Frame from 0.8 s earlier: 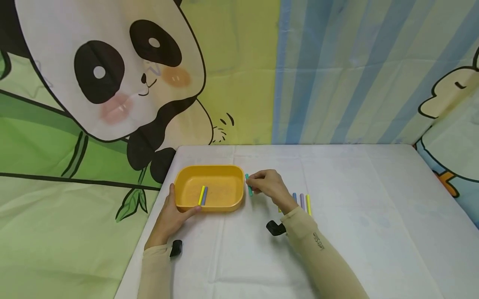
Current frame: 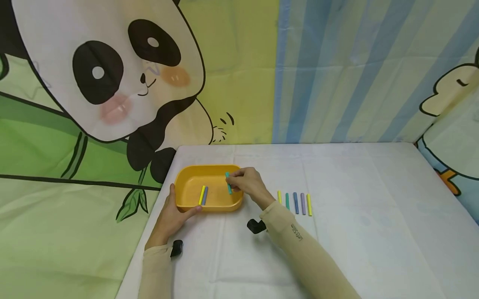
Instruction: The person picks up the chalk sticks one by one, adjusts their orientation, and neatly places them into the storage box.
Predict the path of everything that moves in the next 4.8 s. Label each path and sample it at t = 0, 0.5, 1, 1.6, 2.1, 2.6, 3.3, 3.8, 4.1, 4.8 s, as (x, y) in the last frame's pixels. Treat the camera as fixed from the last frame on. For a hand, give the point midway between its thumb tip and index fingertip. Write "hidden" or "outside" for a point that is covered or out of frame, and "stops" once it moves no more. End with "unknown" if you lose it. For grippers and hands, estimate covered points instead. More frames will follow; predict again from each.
green chalk stick: (229, 184) (222, 185) (217, 185) (213, 192) (211, 193) stops
right hand: (226, 181) (218, 182) (213, 184) (210, 192) (207, 193) (207, 194) (208, 195) (209, 191) (211, 187) (216, 175)

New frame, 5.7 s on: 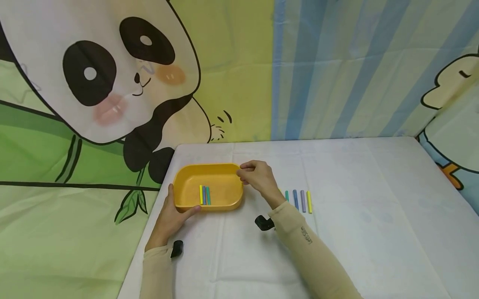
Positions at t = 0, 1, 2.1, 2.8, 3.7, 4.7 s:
right hand: (236, 171) (267, 178) (302, 187) (311, 196) stops

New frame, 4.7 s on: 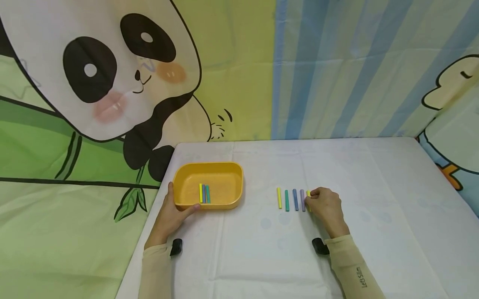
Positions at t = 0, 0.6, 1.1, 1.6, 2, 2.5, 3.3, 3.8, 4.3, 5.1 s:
yellow chalk stick: (309, 201) (307, 197) (299, 193) (283, 187) (267, 184) (247, 180) (228, 180) (221, 185) (215, 188) (213, 191)
right hand: (308, 199) (306, 193) (298, 189) (280, 184) (263, 181) (243, 177) (225, 178) (217, 183) (211, 187) (210, 191)

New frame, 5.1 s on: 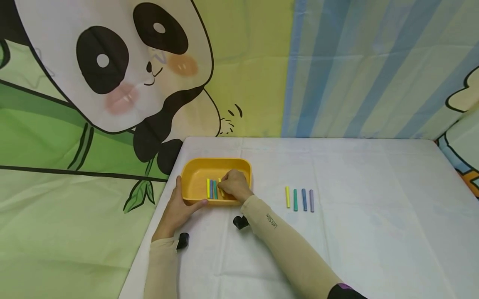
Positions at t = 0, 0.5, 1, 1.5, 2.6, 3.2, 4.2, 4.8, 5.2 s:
right hand: (218, 187) (217, 187) (219, 185) (219, 180) (255, 173) (278, 178) (314, 191) (312, 197) (312, 197)

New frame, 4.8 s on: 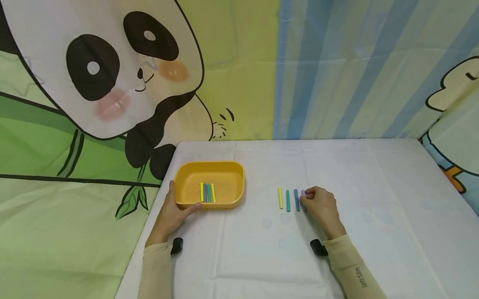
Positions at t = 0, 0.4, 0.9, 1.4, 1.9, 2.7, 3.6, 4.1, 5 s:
purple chalk stick: (304, 201) (304, 201) (303, 199) (300, 193) (284, 187) (258, 181) (236, 179) (222, 181) (216, 188)
right hand: (303, 197) (304, 196) (303, 195) (299, 188) (282, 182) (255, 176) (232, 175) (219, 178) (212, 186)

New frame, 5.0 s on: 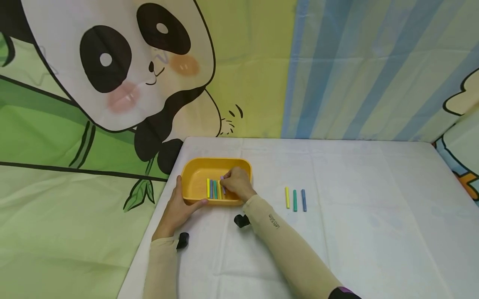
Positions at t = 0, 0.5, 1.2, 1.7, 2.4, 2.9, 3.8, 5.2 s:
right hand: (220, 183) (220, 186) (220, 186) (219, 179) (232, 172) (244, 172) (277, 177) (305, 195)

